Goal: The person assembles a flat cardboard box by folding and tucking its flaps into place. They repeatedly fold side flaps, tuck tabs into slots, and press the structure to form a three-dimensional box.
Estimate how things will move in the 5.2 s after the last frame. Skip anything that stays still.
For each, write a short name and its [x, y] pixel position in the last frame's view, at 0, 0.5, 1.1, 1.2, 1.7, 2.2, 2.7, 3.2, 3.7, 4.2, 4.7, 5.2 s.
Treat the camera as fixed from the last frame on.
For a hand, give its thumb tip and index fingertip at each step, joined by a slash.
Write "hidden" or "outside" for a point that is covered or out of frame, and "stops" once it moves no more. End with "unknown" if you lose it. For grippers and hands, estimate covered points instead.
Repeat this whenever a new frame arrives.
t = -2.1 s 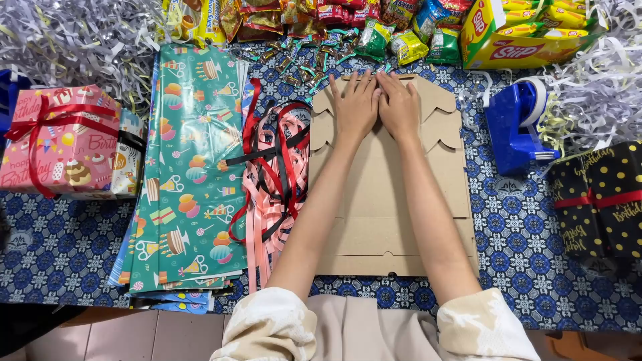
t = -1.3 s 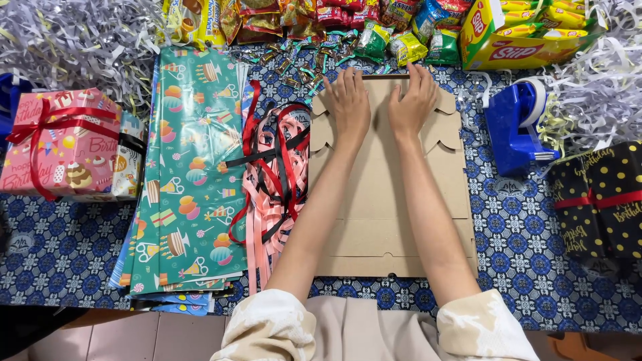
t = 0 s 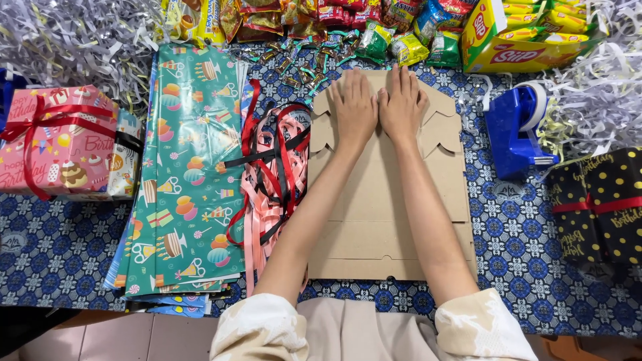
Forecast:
flat brown cardboard box with red print: [388, 178] [386, 177] [385, 178] [385, 177] [384, 180] [378, 186] [378, 187] [381, 191] [384, 190] stops
left hand: [375, 95]/[363, 73] [379, 177]/[373, 147] [382, 202]/[372, 172] [381, 200]/[371, 170] [379, 198]/[370, 170] [377, 198]/[369, 174] [378, 199]/[372, 173] [377, 200]/[367, 177] [341, 174]/[337, 156] [310, 154]/[303, 127] [358, 180]/[365, 156] [356, 176]/[361, 167]
right hand: [384, 90]/[396, 65] [383, 88]/[389, 66] [382, 95]/[375, 67] [384, 92]/[373, 66] [384, 71]/[378, 64] [385, 89]/[387, 91] [389, 105]/[394, 108] [382, 174]/[382, 162] [386, 183]/[381, 166] [369, 189]/[367, 163] [372, 188]/[374, 157] [406, 98]/[415, 104]

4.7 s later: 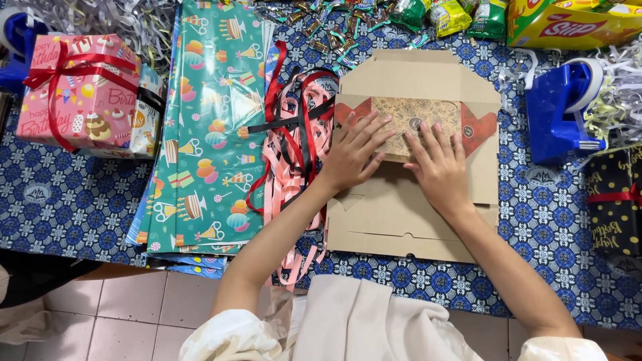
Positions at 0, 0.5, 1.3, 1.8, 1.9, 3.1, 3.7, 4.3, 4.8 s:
flat brown cardboard box with red print: [414, 167] [413, 165] [414, 174] [415, 187] [416, 187] [413, 189] [409, 182] stops
left hand: [387, 155]/[398, 131] [384, 152]/[391, 143] [379, 153]/[391, 146] [366, 170]/[369, 164] [358, 174]/[362, 168] [405, 181]/[406, 147] [399, 174]/[401, 140] [399, 170]/[399, 139] [395, 161]/[400, 138]
right hand: [402, 165]/[407, 132] [448, 70]/[456, 78] [450, 105]/[462, 112] [418, 232]/[411, 204] [417, 239]/[411, 205] [413, 177]/[427, 139] [400, 157]/[406, 135] [409, 152]/[401, 134] [431, 145]/[426, 131]

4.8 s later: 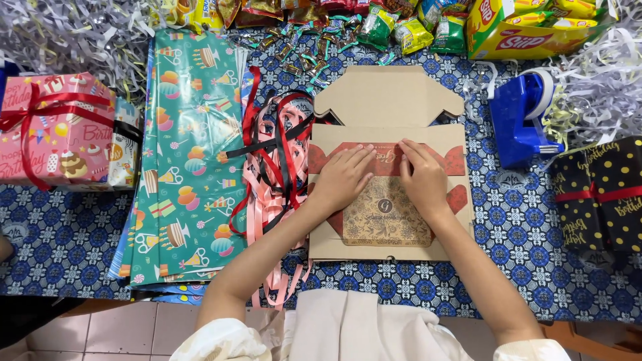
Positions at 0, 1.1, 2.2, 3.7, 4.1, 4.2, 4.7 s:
left hand: [372, 175]/[376, 153] [365, 170]/[370, 147] [364, 167]/[370, 146] [364, 167]/[369, 147] [364, 167]/[369, 145] [365, 167]/[369, 146] [363, 166]/[349, 143]
right hand: [405, 158]/[399, 145] [394, 158]/[390, 145] [398, 157]/[394, 145] [403, 159]/[412, 147] [395, 162]/[398, 144] [383, 168]/[379, 151] [405, 158]/[403, 151]

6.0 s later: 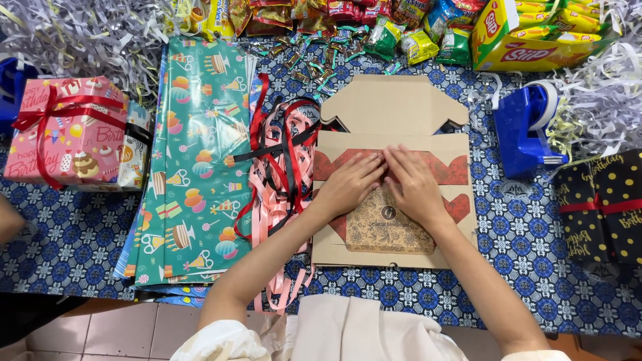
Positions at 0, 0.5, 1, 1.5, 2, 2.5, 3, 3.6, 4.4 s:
left hand: [380, 185]/[386, 167] [375, 182]/[382, 162] [375, 185]/[384, 173] [359, 167]/[353, 148] [370, 176]/[380, 162] [370, 173]/[366, 150] [372, 180]/[382, 159] [348, 168]/[348, 153] [361, 166]/[364, 150]
right hand: [385, 178]/[382, 152] [389, 171]/[384, 156] [384, 177]/[380, 162] [407, 165]/[410, 148] [390, 175]/[383, 158] [399, 170]/[403, 149] [399, 171]/[390, 160] [427, 160]/[419, 157] [444, 184]/[450, 191]

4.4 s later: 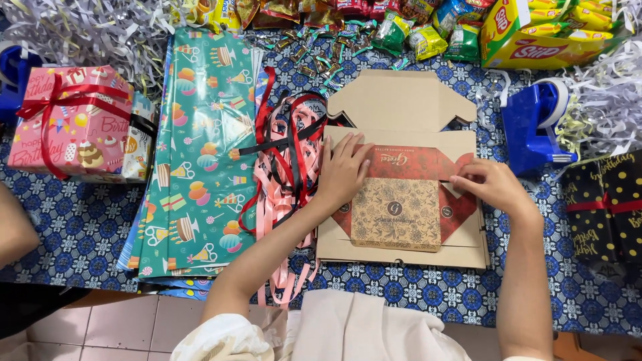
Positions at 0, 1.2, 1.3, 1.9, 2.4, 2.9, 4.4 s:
flat brown cardboard box with red print: [399, 200] [403, 197] [404, 194] [405, 167] stops
left hand: [368, 161]/[372, 145] [313, 163]/[323, 155] [309, 163]/[317, 151] [346, 151]/[350, 144] [377, 159]/[383, 160] [391, 140]/[385, 118] [389, 141]/[383, 119]
right hand: [452, 180]/[457, 188] [471, 195]/[475, 191] [483, 176]/[486, 170] [503, 151]/[507, 119] [413, 186]/[409, 166] [414, 179]/[409, 165] [397, 61]/[404, 48]

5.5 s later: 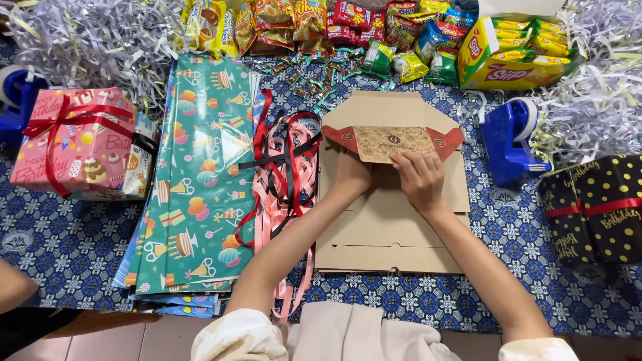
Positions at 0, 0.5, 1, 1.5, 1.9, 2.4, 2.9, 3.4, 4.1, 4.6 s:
left hand: [382, 164]/[374, 139] [377, 182]/[373, 167] [387, 142]/[383, 135] [383, 152]/[381, 127] stops
right hand: [393, 164]/[394, 153] [395, 166]/[394, 154] [391, 172]/[391, 163] [400, 157]/[400, 146] [424, 148]/[426, 119] [414, 146]/[412, 129] [406, 146]/[407, 124] [406, 145]/[406, 125] [408, 141]/[396, 124] [406, 142]/[388, 119]

